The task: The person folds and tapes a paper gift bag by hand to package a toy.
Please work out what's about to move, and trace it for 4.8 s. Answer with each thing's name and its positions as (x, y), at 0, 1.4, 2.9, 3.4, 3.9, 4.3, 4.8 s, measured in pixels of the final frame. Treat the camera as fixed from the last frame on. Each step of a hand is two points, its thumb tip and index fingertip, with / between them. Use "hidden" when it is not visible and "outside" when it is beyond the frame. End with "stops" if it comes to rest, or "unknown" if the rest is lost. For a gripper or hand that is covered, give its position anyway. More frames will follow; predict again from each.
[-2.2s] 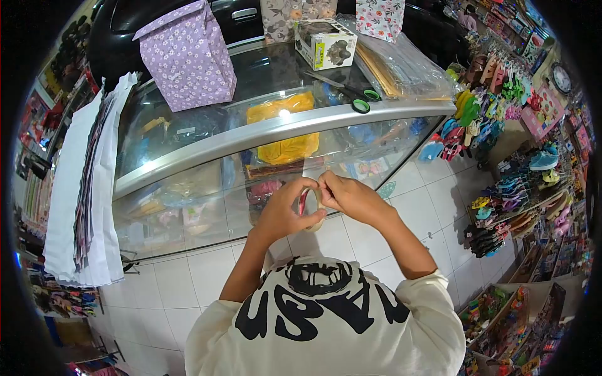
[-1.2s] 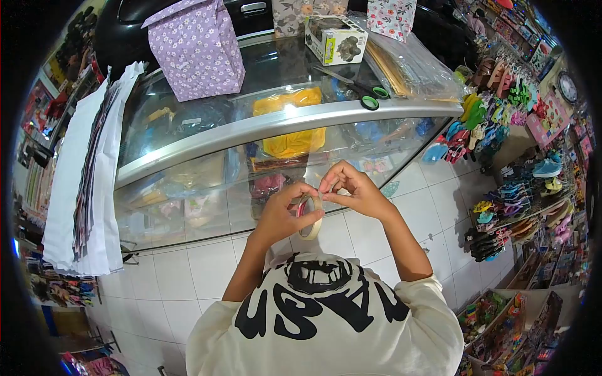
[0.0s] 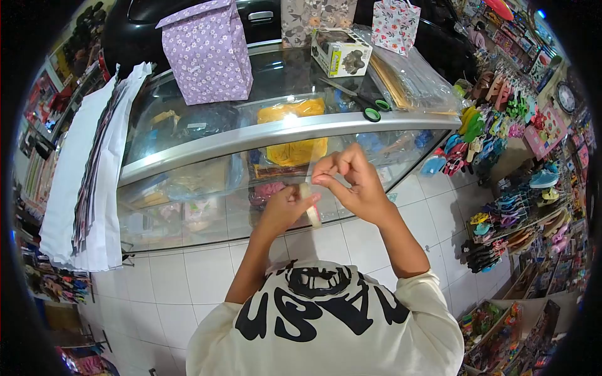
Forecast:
roll of clear tape: (310, 205) (307, 101) (283, 122) stops
black and green scissors: (360, 100) (360, 100) (345, 73) (268, 85) (258, 87) (258, 90) (264, 92)
left hand: (320, 207)/(307, 192) (253, 39)/(257, 37) (236, 110)/(226, 93) (223, 109)/(222, 94) (220, 111)/(220, 97) (216, 116)/(213, 100) (211, 118)/(210, 101)
right hand: (320, 179)/(341, 171) (302, 110)/(314, 67) (366, 91)/(362, 71) (314, 95)/(295, 81) (304, 87)/(276, 83) (304, 89)/(279, 84) (306, 93)/(280, 88)

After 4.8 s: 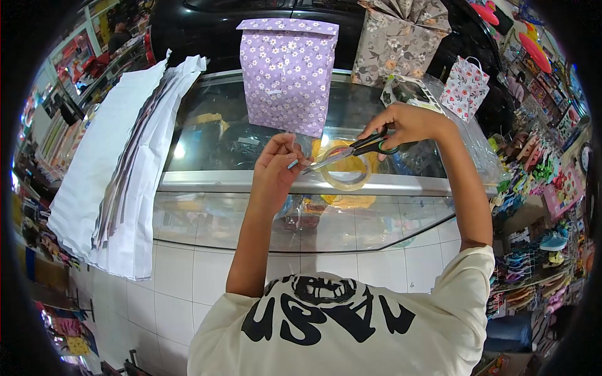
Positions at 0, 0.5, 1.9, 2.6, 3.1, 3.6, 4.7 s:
black and green scissors: (356, 149) (350, 149) (398, 154) (347, 150) stops
left hand: (291, 158)/(292, 137) (264, 160)/(259, 138) (253, 155)/(249, 125) (248, 131)/(248, 116) (226, 95)/(226, 88) (223, 41)/(222, 32) (245, 32)/(228, 21)
right hand: (385, 153)/(361, 140) (384, 154)/(359, 138) (420, 177)/(413, 143) (305, 153)/(304, 153) (295, 136)/(299, 139) (318, 39)/(318, 46) (319, 29)/(330, 41)

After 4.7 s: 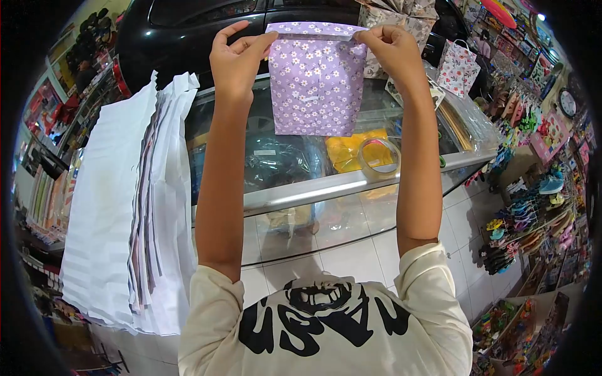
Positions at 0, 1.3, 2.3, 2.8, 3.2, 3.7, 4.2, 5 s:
left hand: (274, 37)/(244, 26) (281, 32)/(254, 22) (285, 38)/(282, 27) (301, 46)/(298, 32) (307, 47)/(301, 32) (311, 48)/(310, 31) (295, 51)/(299, 23) (291, 48)/(293, 28)
right hand: (356, 34)/(363, 45) (361, 33)/(370, 29) (352, 35)/(351, 29) (331, 41)/(333, 25) (326, 48)/(325, 29) (338, 45)/(333, 20) (343, 49)/(341, 24) (348, 50)/(350, 27)

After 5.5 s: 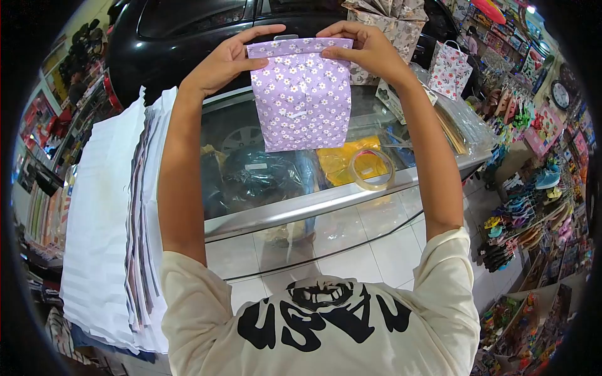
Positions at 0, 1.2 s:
left hand: (274, 67)/(284, 30) (300, 58)/(294, 46)

